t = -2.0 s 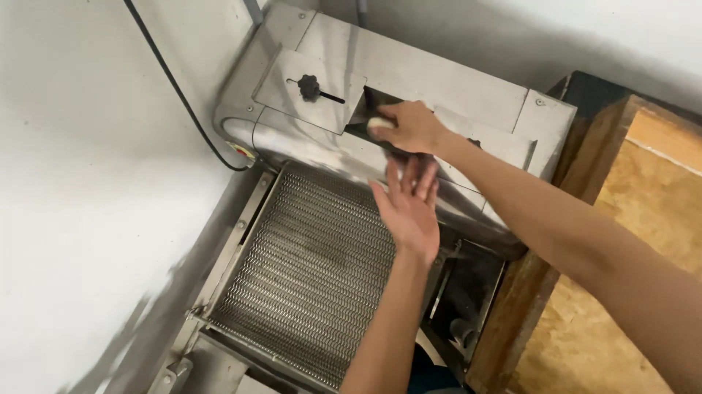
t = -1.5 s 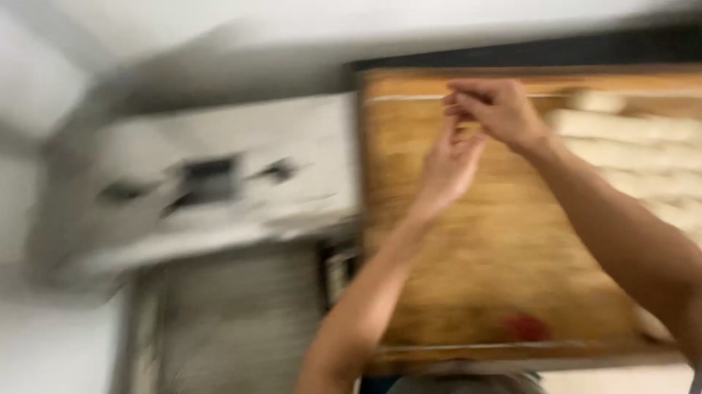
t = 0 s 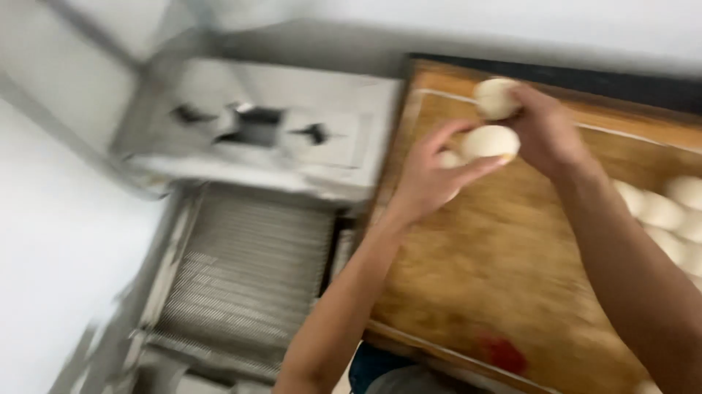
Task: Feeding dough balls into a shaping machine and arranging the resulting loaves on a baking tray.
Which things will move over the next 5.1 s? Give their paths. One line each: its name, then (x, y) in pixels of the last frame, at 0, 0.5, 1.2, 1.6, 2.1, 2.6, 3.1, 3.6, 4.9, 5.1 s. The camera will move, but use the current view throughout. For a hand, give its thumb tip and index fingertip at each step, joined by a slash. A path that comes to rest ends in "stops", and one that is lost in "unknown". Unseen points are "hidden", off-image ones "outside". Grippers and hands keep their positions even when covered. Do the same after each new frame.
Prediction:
round dough ball: (496, 98) (226, 137) hidden hidden hidden hidden hidden hidden hidden hidden
round dough ball: (490, 143) (251, 182) (236, 138) hidden hidden hidden hidden hidden hidden hidden
round dough ball: (448, 162) (260, 213) (248, 156) (244, 138) hidden hidden hidden hidden hidden hidden
left hand: (499, 168)/(481, 129) (225, 182)/(253, 176) (227, 166)/(255, 144) (221, 194)/(255, 176) outside outside outside outside outside outside
right hand: (510, 97)/(489, 87) (237, 128)/(240, 116) (243, 152)/(242, 135) (250, 130)/(244, 118) (267, 207)/(259, 184) outside outside outside outside outside

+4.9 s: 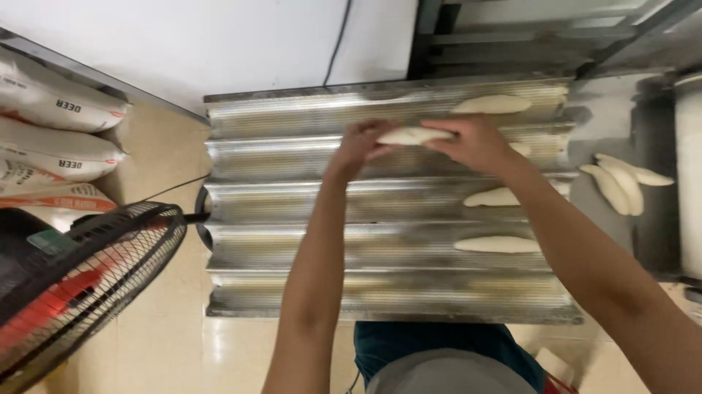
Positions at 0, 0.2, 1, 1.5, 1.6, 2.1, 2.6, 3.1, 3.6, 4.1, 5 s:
shaped dough loaf: (415, 136) (380, 114) (371, 111) stops
shaped dough loaf: hidden hidden (658, 169) (431, 162) (393, 156) (376, 155) stops
shaped dough loaf: hidden hidden hidden hidden hidden hidden (652, 182) (418, 203) (379, 199) stops
shaped dough loaf: hidden hidden hidden hidden hidden hidden hidden (646, 178) (646, 178) (639, 190) (386, 243)
left hand: (395, 124)/(392, 121) (364, 107)/(358, 106) (572, 171)/(559, 168) (401, 154)/(387, 145) (370, 151)/(360, 139) (366, 148)/(351, 136) (594, 185)/(580, 178) (399, 192)/(393, 190) (366, 185)/(348, 186) (547, 196)/(538, 191) (371, 233)/(352, 235)
right hand: (432, 143)/(424, 123) (400, 118)/(388, 102) (650, 171)/(662, 163) (453, 171)/(447, 152) (416, 164)/(408, 148) (629, 167)/(635, 165) (648, 177)/(655, 166) (434, 217)/(426, 195) (595, 169)/(597, 156) (637, 174)/(633, 175) (454, 238)/(451, 229)

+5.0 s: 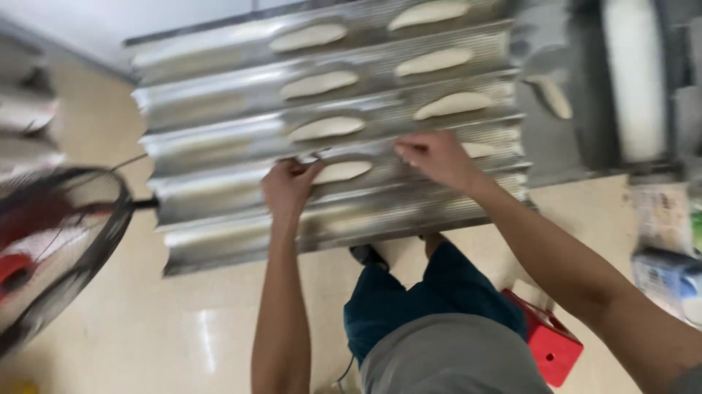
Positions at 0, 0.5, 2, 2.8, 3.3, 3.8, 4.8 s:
shaped dough loaf: (340, 172) (362, 168) hidden hidden hidden hidden hidden
left hand: (325, 166)/(307, 174) (455, 120)/(444, 122) outside outside outside outside outside
right hand: (404, 150)/(401, 142) (556, 102)/(559, 90) outside outside outside outside outside

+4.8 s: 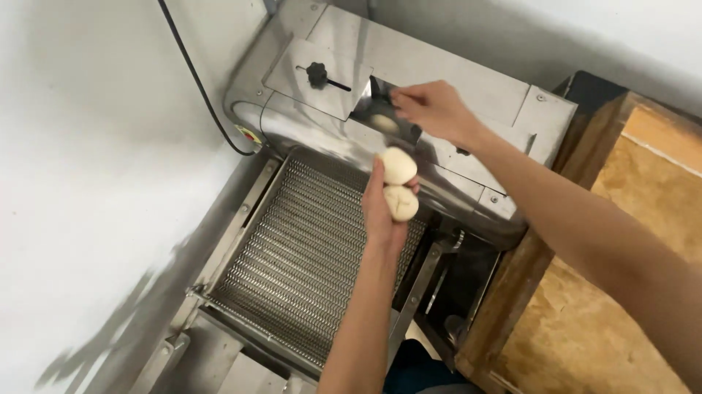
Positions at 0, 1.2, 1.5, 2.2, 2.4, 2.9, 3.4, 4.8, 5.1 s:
round dough ball: (401, 202) (395, 122) hidden hidden hidden hidden hidden hidden hidden
round dough ball: hidden hidden hidden outside outside (610, 294) (412, 197) hidden hidden
round dough ball: outside outside outside outside outside (615, 243) (402, 163) hidden hidden
round dough ball: hidden hidden hidden outside outside (625, 154) (386, 118) hidden hidden
left hand: (376, 158)/(393, 156) (442, 177)/(456, 157) outside outside outside (641, 261)/(608, 213) (377, 156)/(401, 160) (285, 314)/(315, 275) outside
right hand: (398, 109)/(390, 101) (477, 89)/(473, 63) outside outside outside (648, 168)/(627, 139) (397, 113)/(392, 102) (527, 158)/(516, 129) (385, 346)/(360, 323)

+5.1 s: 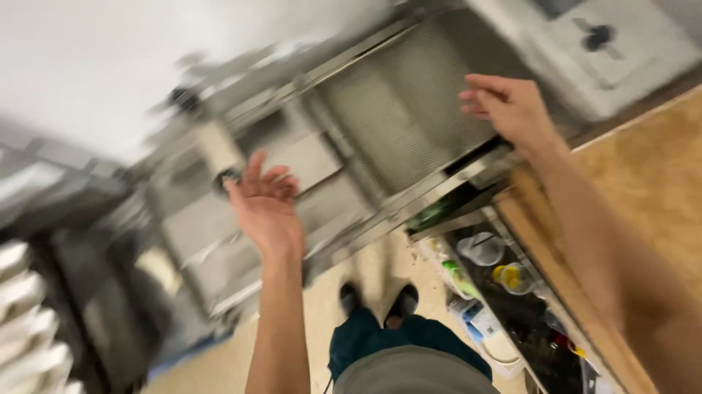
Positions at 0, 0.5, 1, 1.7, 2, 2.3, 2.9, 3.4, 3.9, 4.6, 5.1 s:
shaped dough loaf: hidden hidden (105, 250) outside outside outside stops
shaped dough loaf: hidden hidden hidden hidden hidden hidden hidden hidden (178, 245) outside outside
left hand: (230, 183)/(263, 156) outside (12, 336)/(50, 321) outside outside outside outside outside outside outside outside
right hand: (482, 97)/(469, 80) (175, 263)/(180, 250) (88, 266)/(101, 245) outside outside (171, 259)/(180, 245) outside outside (179, 254)/(186, 240) outside outside

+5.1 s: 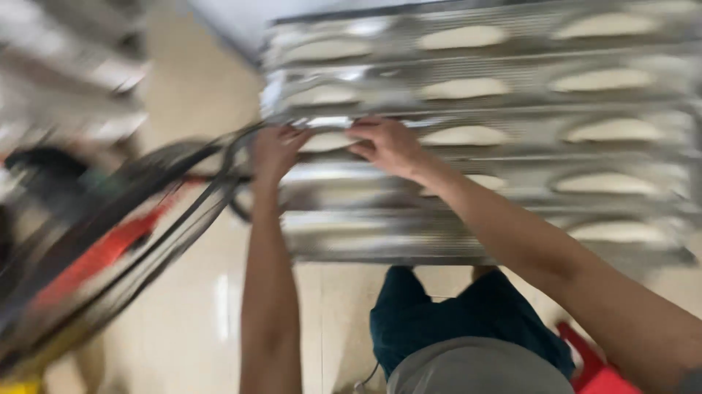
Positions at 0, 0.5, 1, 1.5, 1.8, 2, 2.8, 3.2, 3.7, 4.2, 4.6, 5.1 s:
shaped dough loaf: hidden outside outside (480, 183) (337, 187) stops
shaped dough loaf: hidden hidden hidden hidden hidden hidden outside outside (344, 228) (336, 235) stops
shaped dough loaf: hidden hidden hidden hidden hidden hidden outside outside outside outside outside (661, 197)
left hand: (310, 132)/(291, 129) (439, 131)/(437, 116) outside (458, 168)/(455, 164) (323, 172)/(317, 169) (315, 180)/(296, 169) (684, 171)/(675, 158) (692, 160)/(654, 150) (335, 217)/(326, 213) (365, 201)/(361, 194) (667, 185)/(644, 170) (651, 202)/(630, 180)
right hand: (356, 148)/(349, 134) outside outside (505, 187)/(493, 171) (353, 190)/(347, 182) (398, 185)/(392, 177) outside outside (368, 236)/(360, 225) (647, 154)/(644, 146) outside outside/(683, 183)

